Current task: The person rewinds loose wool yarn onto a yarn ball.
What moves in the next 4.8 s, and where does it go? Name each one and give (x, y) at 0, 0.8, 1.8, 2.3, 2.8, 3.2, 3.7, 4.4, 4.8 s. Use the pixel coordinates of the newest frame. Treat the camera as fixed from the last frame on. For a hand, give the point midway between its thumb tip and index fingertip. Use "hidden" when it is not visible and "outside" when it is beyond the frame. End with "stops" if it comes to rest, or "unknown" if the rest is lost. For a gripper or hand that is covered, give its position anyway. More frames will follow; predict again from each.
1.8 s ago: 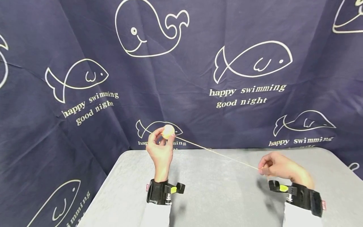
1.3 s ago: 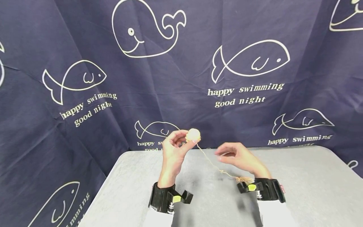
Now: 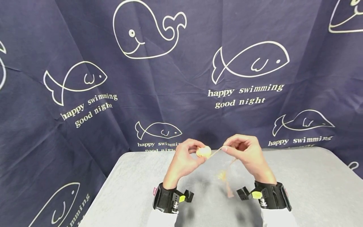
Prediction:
yellow wool yarn ball: (204, 152) (204, 145) (209, 161) (215, 164) (198, 140) (202, 152) (216, 171) (195, 135) (198, 145)
left hand: (203, 154) (200, 148) (208, 163) (211, 165) (196, 145) (202, 155) (213, 173) (193, 140) (198, 148)
right hand: (223, 149) (216, 150) (225, 145) (219, 145) (210, 162) (219, 154) (230, 137) (210, 158) (216, 155)

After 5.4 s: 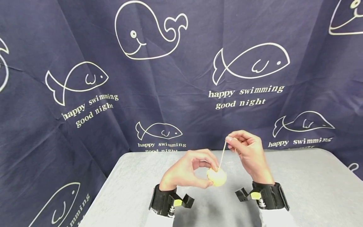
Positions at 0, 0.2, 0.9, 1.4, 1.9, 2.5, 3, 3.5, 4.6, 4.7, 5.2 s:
yellow wool yarn ball: (217, 177) (213, 164) (186, 131) (187, 136) (206, 157) (218, 169) (201, 140) (192, 135) (207, 166) (208, 169) (207, 169)
left hand: (213, 177) (208, 168) (182, 136) (186, 139) (205, 161) (214, 171) (197, 143) (190, 137) (205, 167) (207, 170) (204, 169)
right hand: (226, 140) (220, 143) (211, 161) (221, 157) (233, 144) (225, 143) (211, 158) (209, 162) (232, 138) (231, 138) (227, 139)

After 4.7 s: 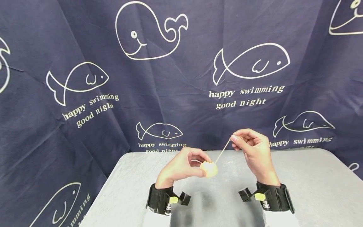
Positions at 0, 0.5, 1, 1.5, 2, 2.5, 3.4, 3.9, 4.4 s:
yellow wool yarn ball: (209, 169) (208, 169) (195, 147) (184, 133) (181, 129) (181, 131) (202, 154) (210, 164) (205, 149)
left hand: (207, 170) (204, 170) (188, 150) (178, 135) (175, 132) (180, 133) (201, 157) (207, 166) (200, 151)
right hand: (232, 138) (227, 139) (221, 146) (213, 158) (212, 165) (211, 168) (231, 142) (227, 139) (215, 152)

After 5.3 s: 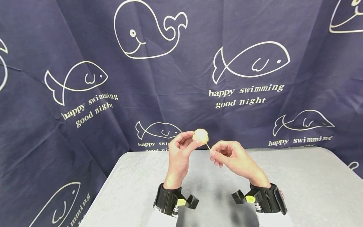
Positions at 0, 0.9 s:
yellow wool yarn ball: (200, 137) (209, 157)
left hand: (197, 139) (207, 152)

